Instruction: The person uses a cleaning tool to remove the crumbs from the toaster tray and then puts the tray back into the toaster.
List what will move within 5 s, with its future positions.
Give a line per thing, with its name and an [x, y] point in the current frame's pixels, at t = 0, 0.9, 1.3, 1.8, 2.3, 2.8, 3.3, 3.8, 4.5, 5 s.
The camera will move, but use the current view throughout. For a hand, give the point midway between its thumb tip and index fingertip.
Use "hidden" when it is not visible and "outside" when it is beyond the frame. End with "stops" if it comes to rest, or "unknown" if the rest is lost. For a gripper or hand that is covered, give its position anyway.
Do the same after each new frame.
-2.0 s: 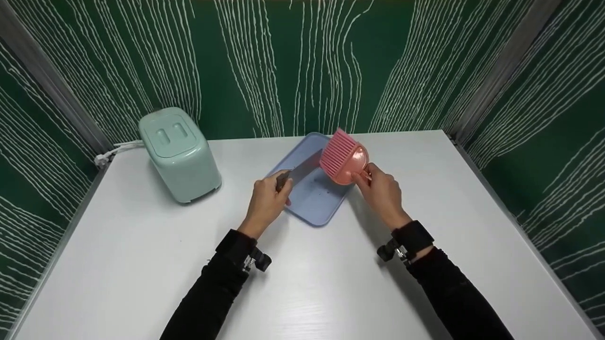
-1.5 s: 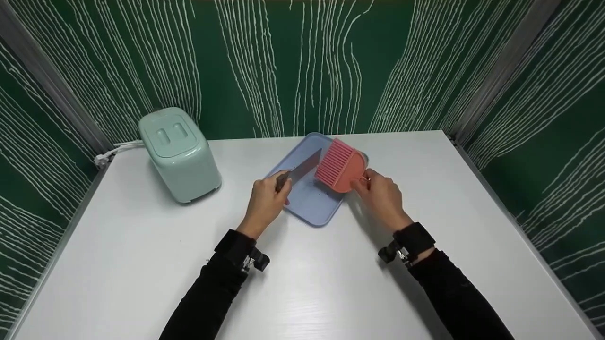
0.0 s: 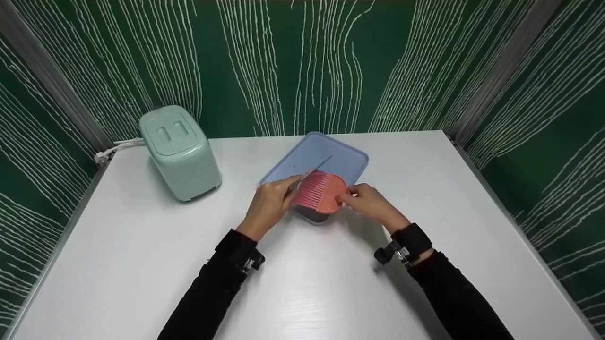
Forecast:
pink and orange hand brush: [323, 192] [332, 189] [332, 191] [331, 187] [330, 192] [329, 191] [330, 189] [329, 192] [336, 187] [345, 180]
right hand: [352, 200] [359, 199] [359, 200] [359, 197] [356, 201] [357, 199] [357, 198] [356, 202] [364, 197] [373, 193]

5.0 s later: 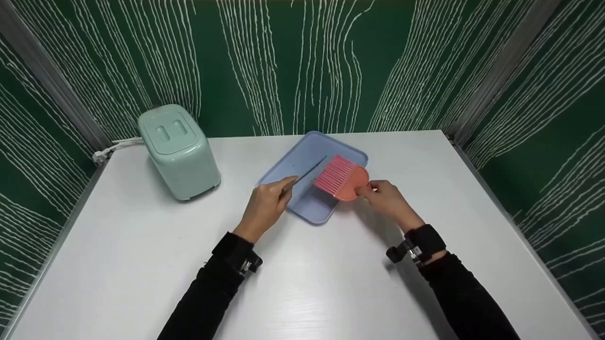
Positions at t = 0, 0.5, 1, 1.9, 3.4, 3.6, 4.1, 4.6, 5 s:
pink and orange hand brush: [345, 179] [355, 176] [369, 177] [391, 178] [392, 182] [388, 179] [396, 186] stops
metal toaster crumb tray: [307, 172] [305, 171] [301, 171] [292, 169] [285, 168] [289, 168] [300, 166] [312, 165] [320, 165]
left hand: [307, 182] [304, 181] [301, 179] [291, 178] [283, 185] [287, 186] [299, 184] [316, 181] [326, 183]
right hand: [373, 192] [382, 190] [397, 191] [414, 192] [413, 184] [401, 178] [369, 178] [343, 184] [329, 189]

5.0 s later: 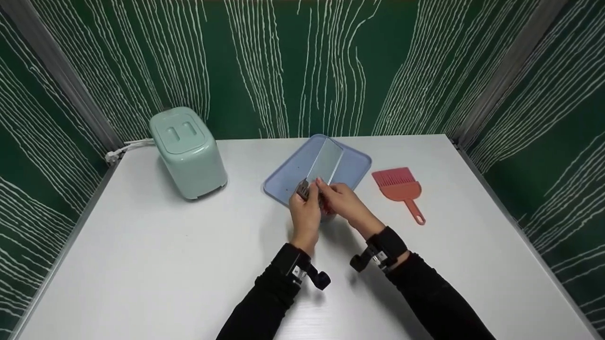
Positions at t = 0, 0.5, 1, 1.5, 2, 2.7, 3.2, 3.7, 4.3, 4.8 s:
metal toaster crumb tray: [323, 166] [320, 166] [313, 165] [305, 169] [288, 178] [255, 200] [229, 212] [220, 211] [216, 206] [215, 204]
left hand: [329, 183] [329, 182] [328, 184] [294, 170] [254, 159] [219, 145] stops
right hand: [332, 189] [324, 186] [325, 188] [319, 189] [301, 198] [275, 217] [252, 226] [239, 224] [233, 217] [231, 213]

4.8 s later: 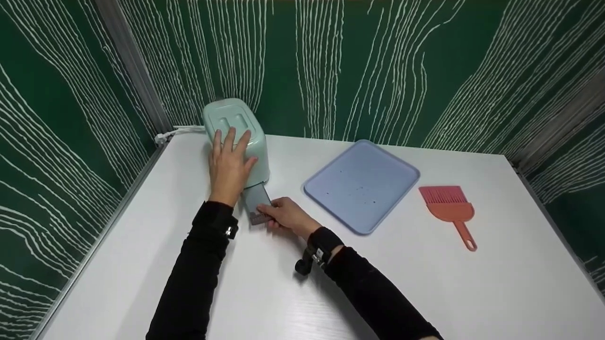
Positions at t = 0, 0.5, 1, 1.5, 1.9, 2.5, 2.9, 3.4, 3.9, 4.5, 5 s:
right hand: [271, 210] [272, 207] [272, 204] [272, 202] [271, 201] [271, 199] [270, 199] [271, 199] [271, 198] stops

